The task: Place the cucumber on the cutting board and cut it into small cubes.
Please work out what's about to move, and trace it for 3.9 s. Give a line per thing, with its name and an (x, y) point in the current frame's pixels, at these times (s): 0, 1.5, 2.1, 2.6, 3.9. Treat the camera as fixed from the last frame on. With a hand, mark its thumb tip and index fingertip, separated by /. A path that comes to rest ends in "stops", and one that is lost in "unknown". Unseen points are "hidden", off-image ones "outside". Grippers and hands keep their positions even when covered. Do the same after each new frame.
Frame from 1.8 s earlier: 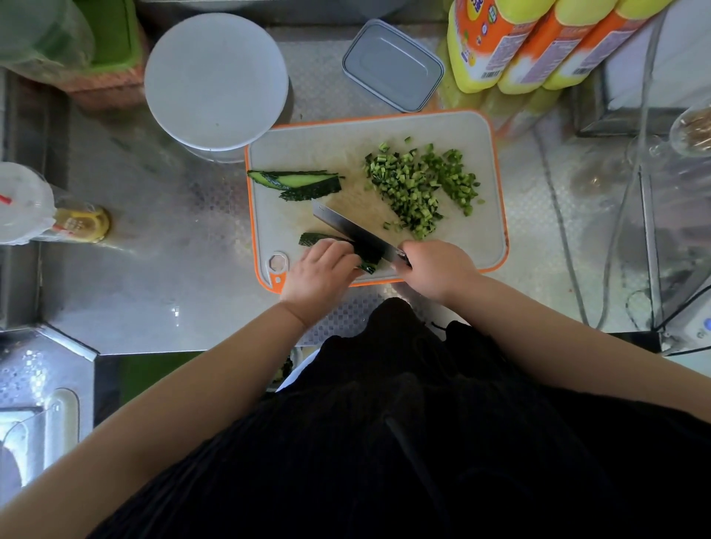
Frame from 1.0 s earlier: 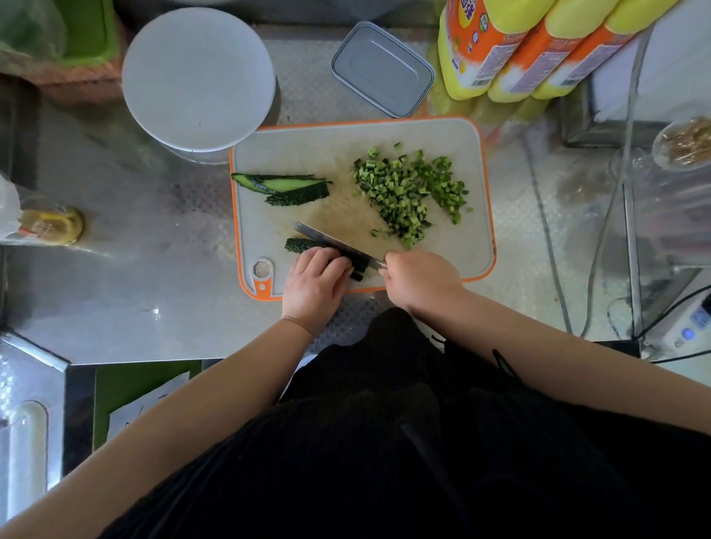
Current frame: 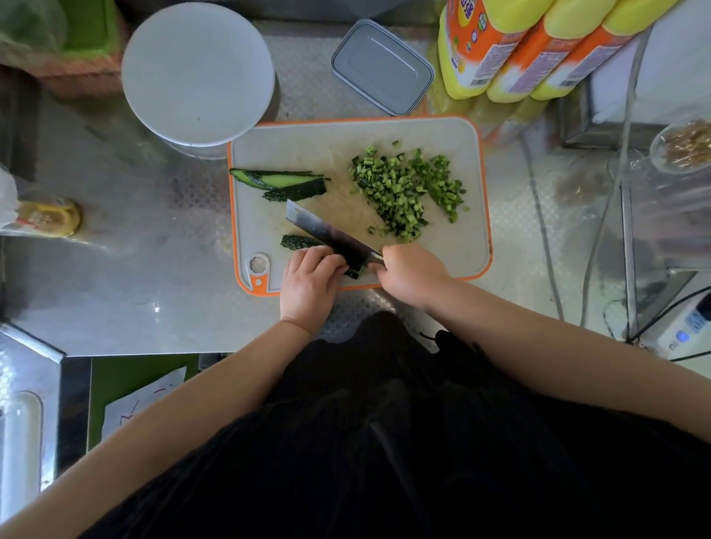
steel kitchen cleaver: (336, 237) (325, 240) (323, 243) (335, 233) (323, 245)

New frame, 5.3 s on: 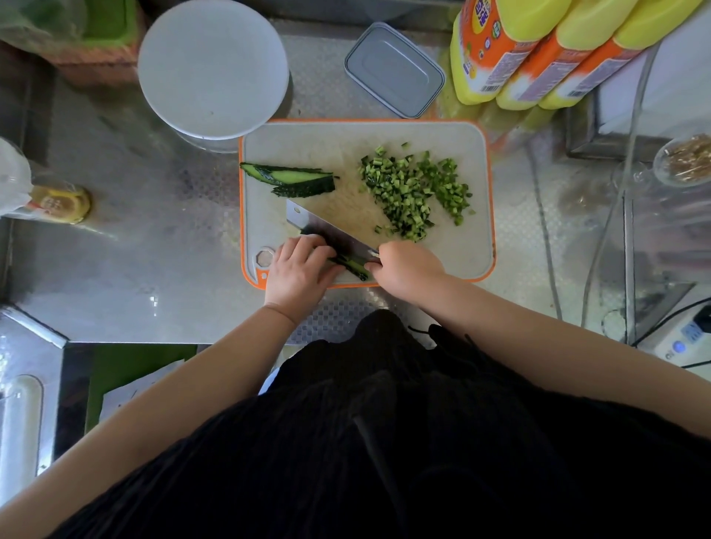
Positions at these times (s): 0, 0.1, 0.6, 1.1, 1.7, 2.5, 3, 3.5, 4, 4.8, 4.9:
left hand: (339, 261)/(327, 251) (338, 261)/(327, 248) (334, 255)/(327, 250) (331, 253)/(330, 252) (325, 255)/(328, 253) (325, 252)/(326, 253) (328, 255)/(327, 256) (333, 254)/(329, 256) (332, 253)/(330, 256) (317, 264)/(323, 254) (314, 269)/(322, 255)

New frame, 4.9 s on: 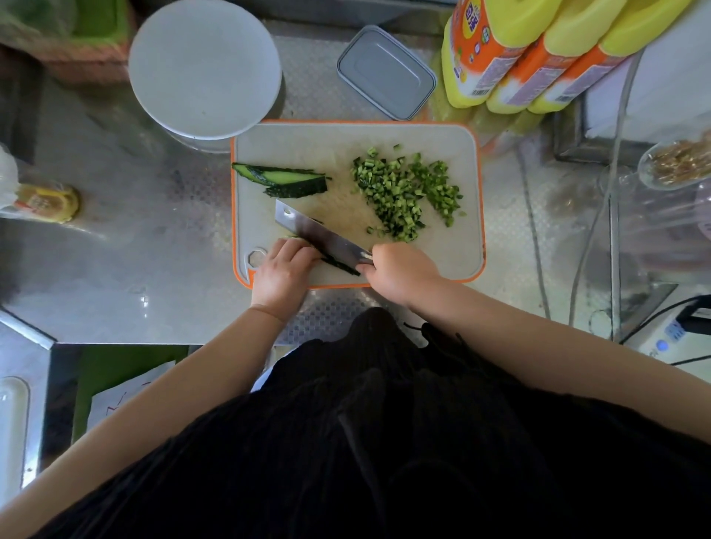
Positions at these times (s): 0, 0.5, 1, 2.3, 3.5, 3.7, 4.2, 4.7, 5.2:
steel kitchen cleaver: (324, 237) (320, 238) (321, 230) (333, 222) (348, 274) (348, 273) (344, 266) (399, 195) (387, 203)
bunch of cucumber strips: (325, 257) (328, 252) (325, 255) (329, 249) (339, 246) (343, 245) (343, 242) (344, 248) (344, 237)
left hand: (306, 269)/(314, 255) (305, 261)/(314, 254) (314, 257)/(312, 258) (315, 255)/(316, 248) (321, 254)/(318, 265) (330, 247)/(314, 264) (335, 195)/(341, 192) (348, 269)/(353, 228) (353, 242)/(333, 226)
right hand: (360, 262)/(379, 270) (359, 264)/(370, 270) (356, 258)/(370, 265) (361, 251)/(379, 262) (362, 292)/(375, 277) (360, 293)/(373, 278) (368, 281)/(385, 276) (419, 235)/(431, 245) (409, 242)/(422, 250)

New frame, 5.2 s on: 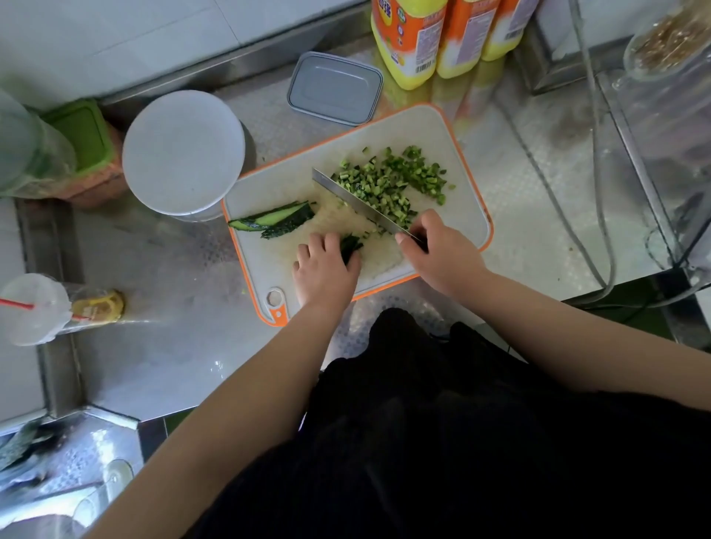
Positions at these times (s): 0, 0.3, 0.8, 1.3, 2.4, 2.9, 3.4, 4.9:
steel kitchen cleaver: (364, 207) (364, 215) (367, 215) (356, 228) (363, 237) (364, 229) (354, 238) (358, 231)
left hand: (353, 253)/(332, 244) (353, 255)/(328, 241) (354, 247)/(330, 233) (334, 279)/(313, 264) (348, 247)/(344, 245) (347, 250)/(344, 250) (348, 250)/(345, 252) (342, 256)/(338, 259)
right hand: (398, 235)/(415, 237) (393, 241)/(410, 243) (395, 244)/(409, 240) (387, 255)/(402, 251) (401, 255)/(410, 267) (400, 252)/(417, 266) (395, 259)/(402, 269) (391, 254)/(408, 266)

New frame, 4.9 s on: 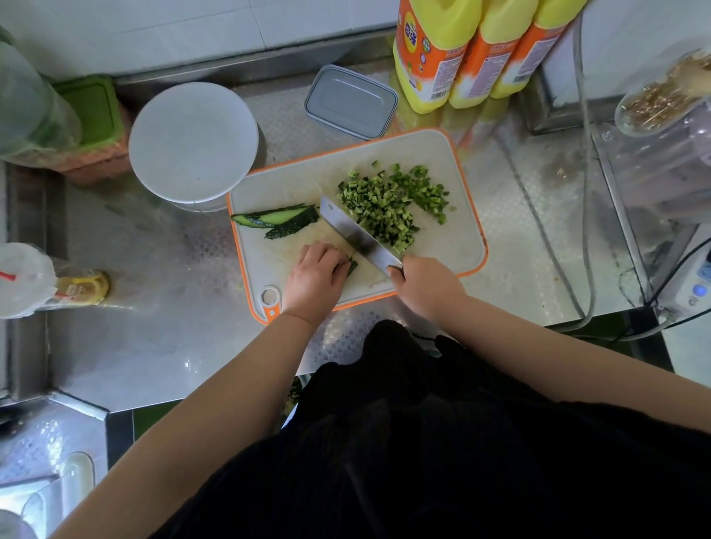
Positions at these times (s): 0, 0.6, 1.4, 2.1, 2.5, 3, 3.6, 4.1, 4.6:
steel kitchen cleaver: (362, 239) (349, 255) (342, 258) (340, 244) (330, 259) (343, 247) (323, 262) (331, 251) (316, 264)
bunch of cucumber strips: (343, 266) (342, 268) (341, 275) (339, 276) (335, 279) (336, 283) (331, 285) stops
left hand: (344, 262)/(338, 265) (340, 266)/(337, 268) (335, 271)/(332, 272) (333, 272)/(329, 274) (331, 275)/(329, 276) (333, 277)/(330, 278) (329, 280)/(326, 284) (330, 281)/(328, 284) (327, 285)/(324, 288)
right hand: (392, 264)/(407, 278) (381, 276)/(392, 286) (378, 284)/(387, 284) (374, 265)/(389, 275) (370, 287)/(378, 287) (371, 271)/(387, 278) (365, 286)/(369, 288) (361, 272)/(377, 276) (359, 288)/(364, 292)

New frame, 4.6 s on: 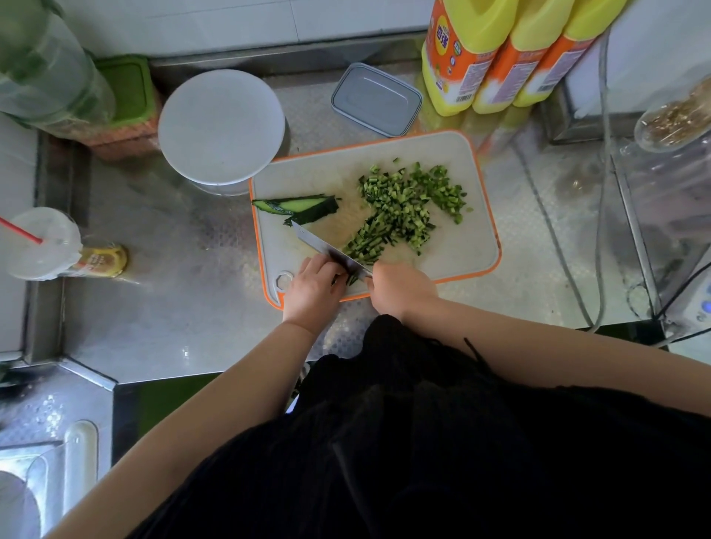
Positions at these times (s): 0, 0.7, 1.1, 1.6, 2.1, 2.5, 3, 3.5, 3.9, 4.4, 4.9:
steel kitchen cleaver: (333, 252) (339, 240) (330, 246) (322, 252) (347, 230) (327, 247) (320, 249) (320, 246) (313, 256) (338, 236) (310, 257)
bunch of cucumber strips: (343, 276) (337, 279) (336, 282) (335, 282) (336, 280) (335, 282) (334, 281) (328, 280) (330, 284) stops
left hand: (342, 274)/(338, 277) (342, 283)/(333, 275) (340, 288)/(331, 280) (339, 282)/(334, 283) (338, 279)/(336, 279) (336, 281)/(333, 280) (337, 280)/(333, 282) (330, 289)/(324, 284) (331, 283)/(327, 288) (331, 285)/(329, 287) (326, 287)/(323, 292)
right hand: (374, 279)/(379, 284) (366, 264)/(381, 270) (361, 269)/(375, 275) (354, 272)/(367, 280) (372, 254)/(388, 264) (359, 269)/(374, 276) (349, 271)/(366, 276) (352, 268)/(370, 278) (346, 277)/(362, 284) (360, 261)/(377, 268) (343, 278)/(360, 285)

